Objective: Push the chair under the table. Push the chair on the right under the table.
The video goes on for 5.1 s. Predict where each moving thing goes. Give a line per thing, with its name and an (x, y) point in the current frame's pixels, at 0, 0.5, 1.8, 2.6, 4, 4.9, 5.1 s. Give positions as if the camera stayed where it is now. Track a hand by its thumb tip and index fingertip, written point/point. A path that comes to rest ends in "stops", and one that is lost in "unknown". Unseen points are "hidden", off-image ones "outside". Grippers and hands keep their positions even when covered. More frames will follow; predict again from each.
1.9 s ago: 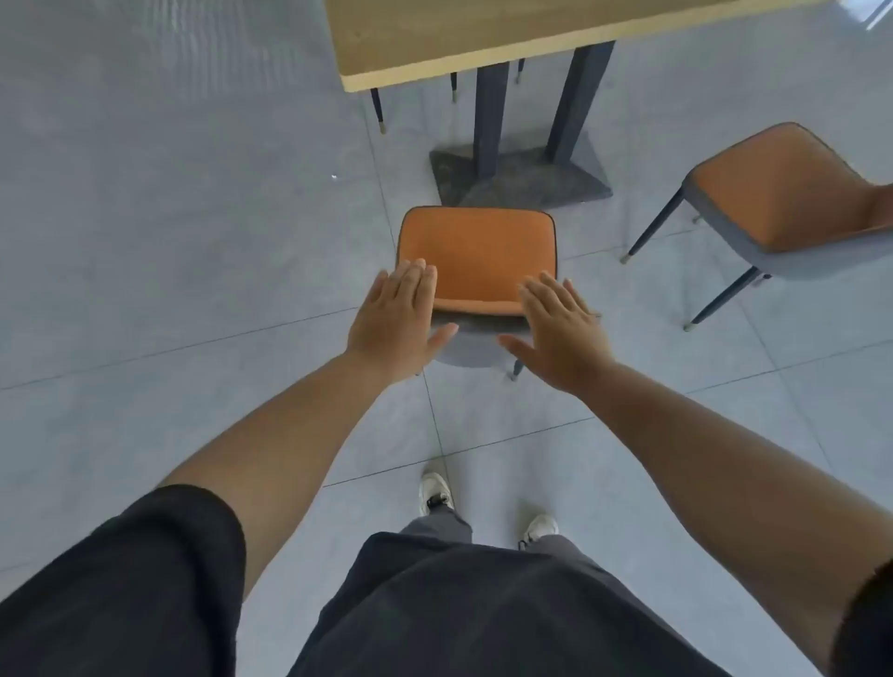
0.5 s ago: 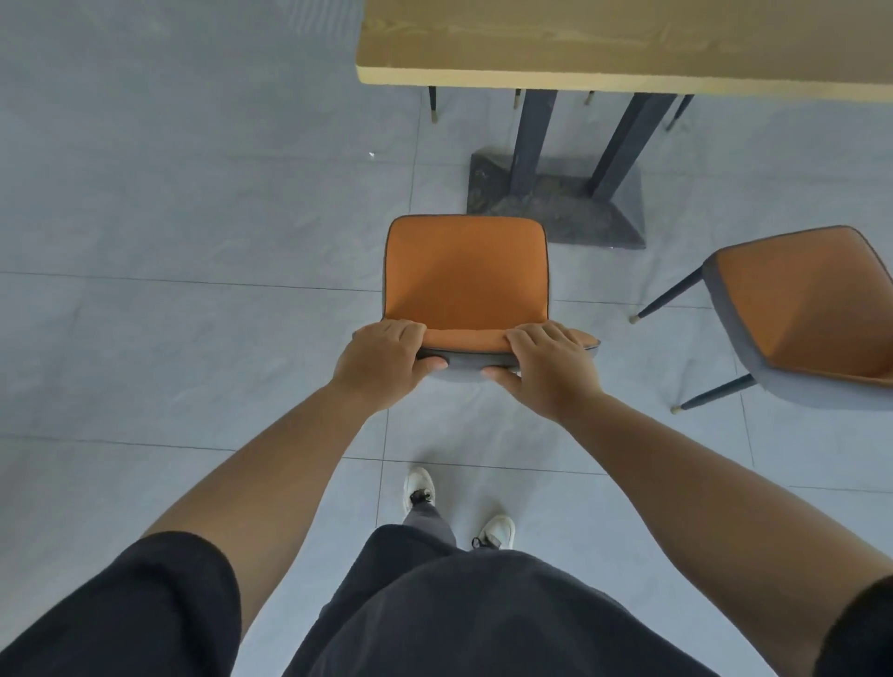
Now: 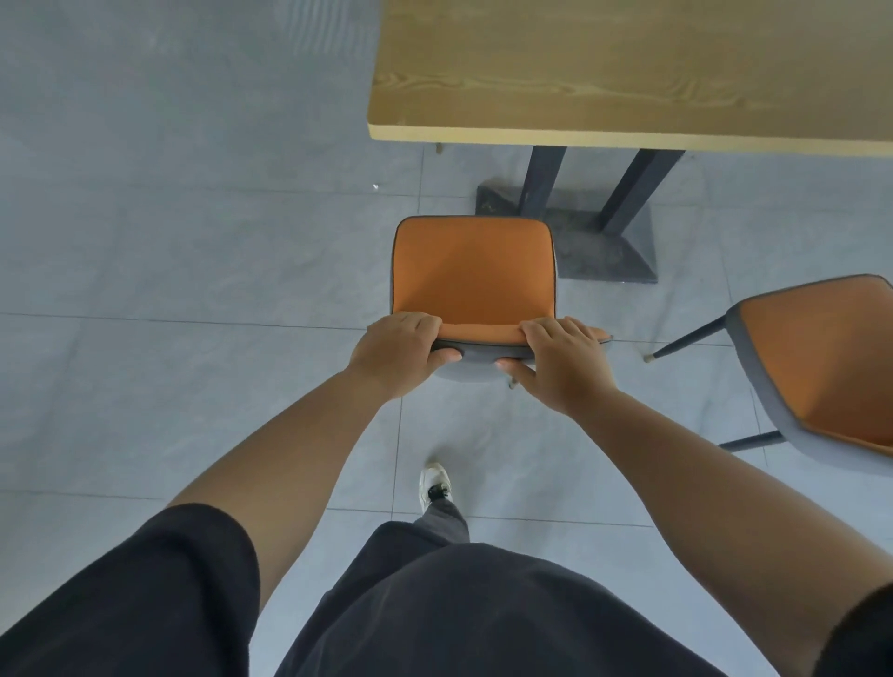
orange chair with grey back: (474, 296) (468, 256) (469, 265) stops
orange chair with grey back: (820, 374) (820, 374) (820, 374) (820, 374) (848, 367) (828, 367) (815, 357)
left hand: (456, 350)/(426, 341) (431, 276)/(404, 269) (546, 313)/(535, 264) outside outside outside outside
right hand: (505, 361)/(530, 338) (475, 289)/(501, 279) (609, 335)/(644, 298) outside outside outside outside

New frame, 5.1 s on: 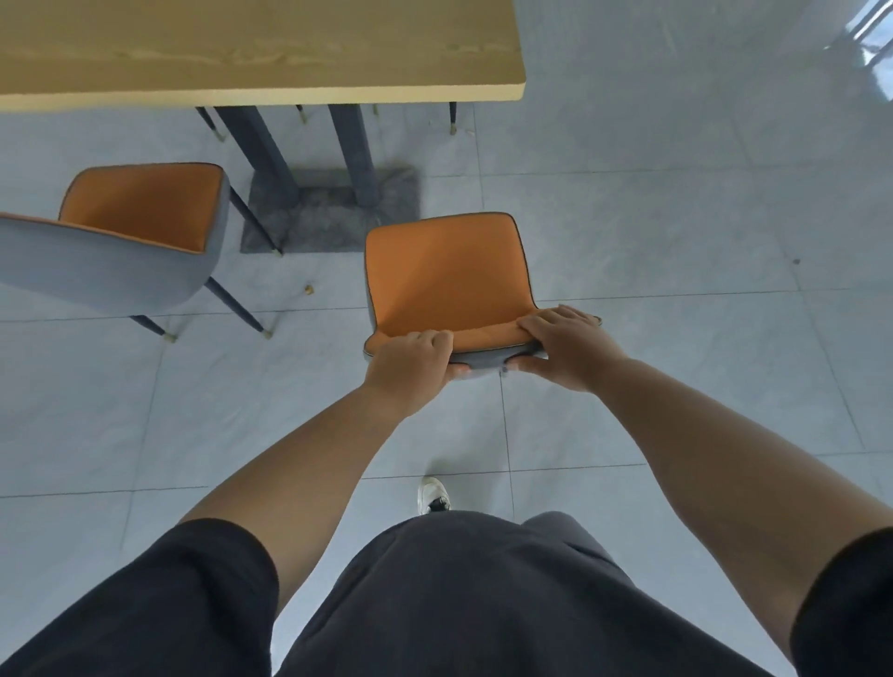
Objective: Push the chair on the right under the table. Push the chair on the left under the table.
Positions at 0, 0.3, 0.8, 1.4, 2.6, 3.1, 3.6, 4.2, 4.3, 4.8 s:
orange chair with grey back: (453, 296) (438, 290) (433, 266) (423, 242) stops
left hand: (466, 366)/(434, 348) (430, 342)/(398, 331) (414, 298)/(386, 291) (382, 244)/(355, 237) (407, 192)/(388, 169) (586, 139)/(568, 110) (666, 93)/(651, 69) outside outside outside
right hand: (511, 362)/(519, 330) (480, 345)/(498, 326) (459, 300)/(482, 288) (425, 246)/(448, 240) (478, 206)/(494, 191) (660, 142)/(676, 118) (746, 88)/(763, 69) outside outside outside

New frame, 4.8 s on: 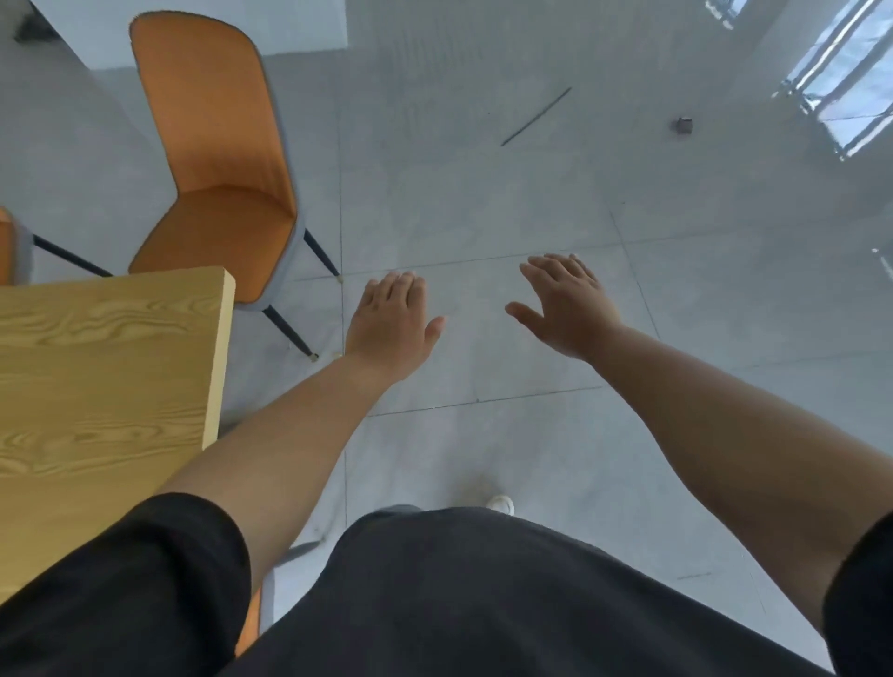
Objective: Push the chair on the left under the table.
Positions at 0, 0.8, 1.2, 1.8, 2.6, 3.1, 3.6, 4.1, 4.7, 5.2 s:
orange chair with grey back: (223, 181) (223, 181) (223, 181) (223, 181) (223, 181) (222, 192) (219, 208) (207, 223) (207, 260) (214, 320)
left hand: (435, 318)/(411, 281) (370, 99)/(348, 80) (318, 52)/(289, 40) (252, 17)/(219, 23) (188, 27)/(166, 50) (221, 25)/(219, 54) (208, 30)/(218, 55) (165, 26)/(179, 48) (144, 44)/(160, 67) (140, 90)/(157, 114)
right hand: (511, 305)/(527, 266) (419, 95)/(429, 73) (363, 34)/(362, 17) outside (166, 8)/(137, 16) (199, 17)/(177, 45) (186, 17)/(171, 46) (120, 6)/(120, 48) (99, 43)/(97, 71) (91, 87)/(89, 116)

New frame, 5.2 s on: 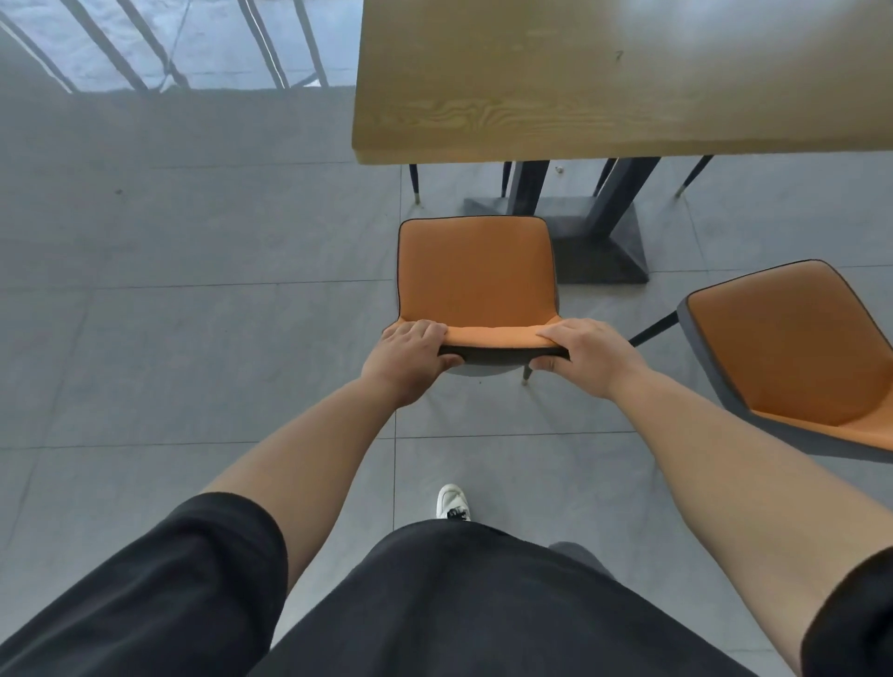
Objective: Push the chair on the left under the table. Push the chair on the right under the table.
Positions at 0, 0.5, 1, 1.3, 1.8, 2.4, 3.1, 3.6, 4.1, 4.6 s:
orange chair with grey back: (479, 296) (476, 281) (477, 282) (476, 281) (496, 280) stops
left hand: (458, 352)/(442, 333) (451, 324)/(434, 309) (457, 327)/(439, 311) (460, 330)/(441, 308) (557, 320)/(545, 273) outside outside outside outside outside
right hand: (534, 361)/(539, 336) (525, 334)/(532, 316) (530, 335)/(534, 314) (525, 336)/(537, 305) (627, 330)/(651, 295) outside outside outside outside outside

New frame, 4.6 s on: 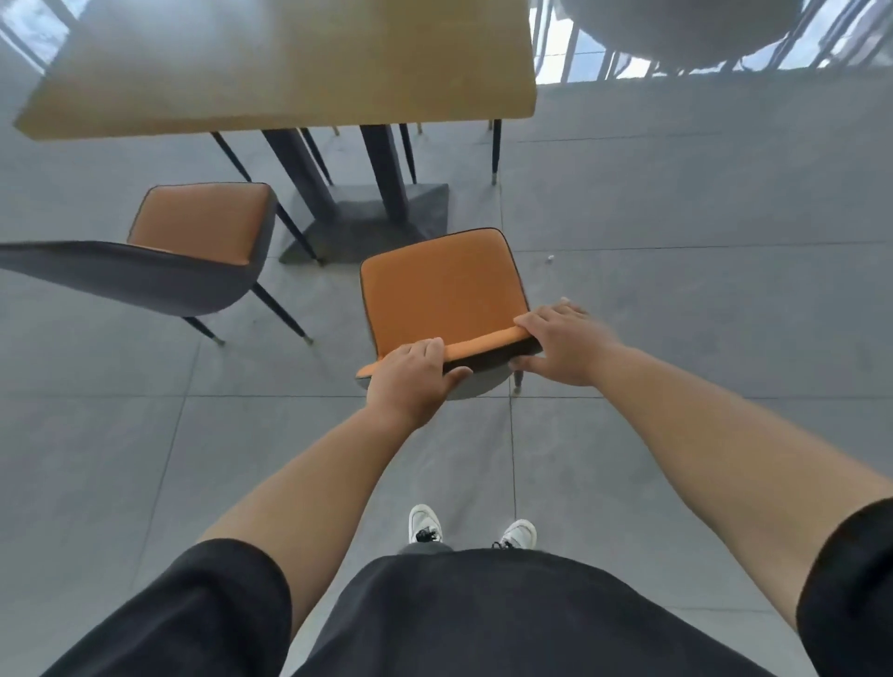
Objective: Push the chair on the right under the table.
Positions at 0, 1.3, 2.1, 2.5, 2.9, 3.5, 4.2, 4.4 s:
orange chair with grey back: (446, 314) (429, 254) (447, 240) (445, 243) (442, 244) (437, 281) (438, 319) (438, 319)
left hand: (465, 365)/(435, 355) (361, 246)/(338, 245) (418, 223)/(394, 227) (406, 230)/(388, 224) (393, 234)/(374, 239) (380, 295)/(361, 298) (382, 367)/(361, 366) (383, 368)/(364, 364)
right hand: (512, 360)/(519, 319) (406, 258)/(428, 252) (466, 232)/(484, 221) (454, 235)/(466, 209) (452, 236)/(461, 222) (445, 298)/(454, 280) (450, 369)/(462, 342) (447, 370)/(459, 340)

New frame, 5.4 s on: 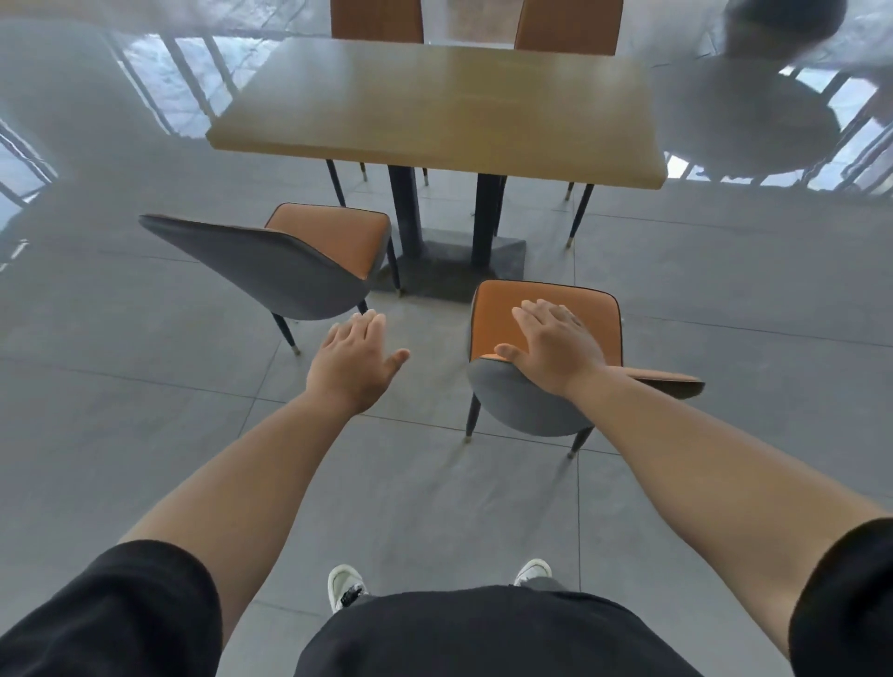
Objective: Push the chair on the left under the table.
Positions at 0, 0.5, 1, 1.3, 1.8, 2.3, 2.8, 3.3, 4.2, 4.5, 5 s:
orange chair with grey back: (307, 258) (307, 258) (307, 258) (307, 258) (307, 258) (294, 247) (269, 266) (245, 290) (205, 288) (186, 284) (114, 267)
left hand: (403, 349)/(377, 316) (214, 315)/(198, 283) (165, 254)/(147, 229) (154, 230)/(141, 209) (171, 223)/(176, 198) (179, 227)/(190, 227) (158, 260)/(161, 261) (138, 302)/(141, 303) (135, 312)/(138, 314) (128, 309)/(133, 310) (31, 252)/(37, 232)
right hand: (501, 344)/(519, 308) (292, 309)/(322, 270) (236, 245)/(264, 215) (214, 231)/(240, 204) (203, 239)/(241, 222) (212, 240)/(239, 237) (183, 271)/(210, 274) (170, 316)/(197, 317) (167, 326)/(196, 324) (158, 321)/(196, 320) (77, 251)/(129, 238)

